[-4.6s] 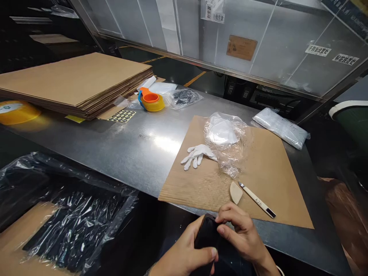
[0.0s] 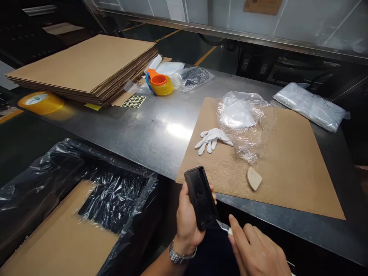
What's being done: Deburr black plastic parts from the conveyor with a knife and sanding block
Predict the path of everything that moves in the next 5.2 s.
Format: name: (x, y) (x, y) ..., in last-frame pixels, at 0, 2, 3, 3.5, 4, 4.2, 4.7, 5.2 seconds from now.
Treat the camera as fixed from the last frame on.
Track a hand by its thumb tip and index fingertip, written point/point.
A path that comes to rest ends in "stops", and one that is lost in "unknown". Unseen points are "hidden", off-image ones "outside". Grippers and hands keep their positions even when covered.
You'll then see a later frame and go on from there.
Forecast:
black plastic shell: (201, 198) (209, 198) (230, 212) (233, 229) (234, 225) (232, 224) (224, 211) (249, 216)
cream-handled utility knife: (232, 233) (239, 251) (286, 181) stops
left hand: (190, 181)/(209, 184) (197, 181)/(213, 180) (229, 191)/(241, 202) (228, 198)/(246, 221) (230, 198)/(239, 203) (229, 198)/(238, 203) (222, 190)/(238, 202) (239, 215)/(241, 205)
right hand: (233, 236)/(230, 216) (228, 233)/(227, 259) (219, 242)/(215, 224) (237, 204)/(232, 195) (243, 203)/(238, 189) (241, 201)/(235, 189) (245, 229)/(238, 195) (248, 190)/(240, 177)

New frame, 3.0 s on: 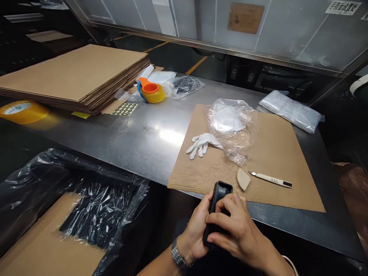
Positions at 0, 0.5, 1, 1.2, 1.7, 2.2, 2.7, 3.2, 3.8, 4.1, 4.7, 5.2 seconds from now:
black plastic shell: (217, 211) (222, 227) (222, 224) (220, 223) (213, 211) (236, 214) (233, 220) (233, 222) (232, 223) (233, 222) stops
left hand: (217, 192)/(227, 201) (218, 198)/(234, 219) (218, 198)/(228, 203) (217, 198)/(227, 203) (211, 191)/(226, 201) (226, 213)/(228, 204) (235, 237)/(230, 247) (237, 239)/(229, 247) (231, 237)/(230, 246) (232, 237)/(229, 246) (232, 235)/(229, 247) (237, 240)/(229, 250)
right hand: (207, 240)/(204, 223) (224, 203)/(220, 195) (230, 202)/(227, 190) (229, 200)/(224, 190) (232, 226)/(227, 196) (235, 189)/(229, 178) (228, 197)/(223, 181) (227, 199)/(224, 182) (226, 198)/(224, 182) (227, 198)/(223, 183) (226, 198)/(224, 182) (228, 195)/(225, 183)

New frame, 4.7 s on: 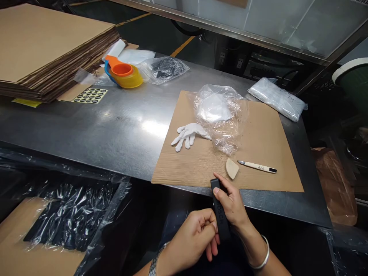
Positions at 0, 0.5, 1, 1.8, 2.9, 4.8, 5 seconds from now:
black plastic shell: (220, 211) (222, 209) (221, 209) (222, 208) (222, 208) hidden (206, 162)
right hand: (214, 188)/(213, 173) (216, 186)/(213, 173) (216, 185)/(213, 173) (218, 185)/(215, 172) (221, 183)/(220, 169) (216, 115)/(217, 113) (224, 111)/(224, 111)

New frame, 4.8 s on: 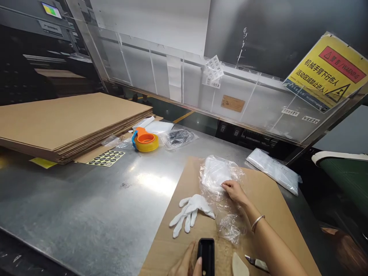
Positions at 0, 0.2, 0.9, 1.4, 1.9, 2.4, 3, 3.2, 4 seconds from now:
black plastic shell: hidden (207, 258) (205, 269) (205, 269) (205, 269) outside outside outside outside
small clear plastic bag: (217, 179) (224, 182) (239, 210) (237, 235) (206, 247) (179, 241) (190, 260) (177, 273) outside
right hand: (220, 185)/(220, 182) (228, 183)/(227, 182) (254, 205)/(244, 211) (239, 228)/(249, 237) (216, 256)/(222, 267) outside outside outside outside

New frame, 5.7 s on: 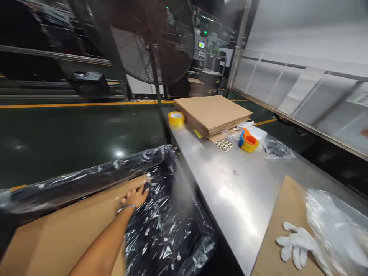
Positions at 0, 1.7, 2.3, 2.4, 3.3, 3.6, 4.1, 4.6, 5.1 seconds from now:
left hand: (149, 191)/(146, 186) outside outside unknown

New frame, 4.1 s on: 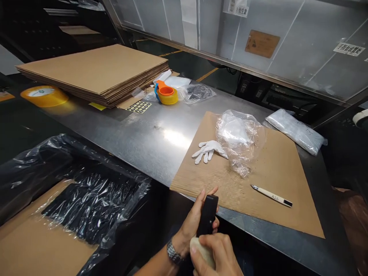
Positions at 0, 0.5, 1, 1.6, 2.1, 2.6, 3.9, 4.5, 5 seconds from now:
black plastic shell: (207, 219) (205, 218) (212, 218) (218, 219) (218, 225) (214, 218) (198, 202) stops
cream-handled utility knife: (271, 195) (271, 195) (271, 195) (271, 195) (271, 195) (271, 195) (212, 255) stops
beige wedge-shaped sanding block: (201, 251) (211, 247) (240, 189) (243, 191) stops
left hand: (205, 190)/(217, 188) (202, 189)/(214, 190) (215, 199)/(216, 191) (210, 196)/(224, 197) (213, 200)/(224, 198) (210, 197)/(224, 200) (186, 185)/(191, 172) (186, 187)/(188, 172) (185, 188)/(188, 172)
right hand: (204, 249)/(199, 235) (215, 257)/(206, 257) (239, 194)/(238, 182) (224, 228)/(223, 205) (225, 232)/(227, 205) (250, 211)/(249, 196) (208, 247)/(209, 274) stops

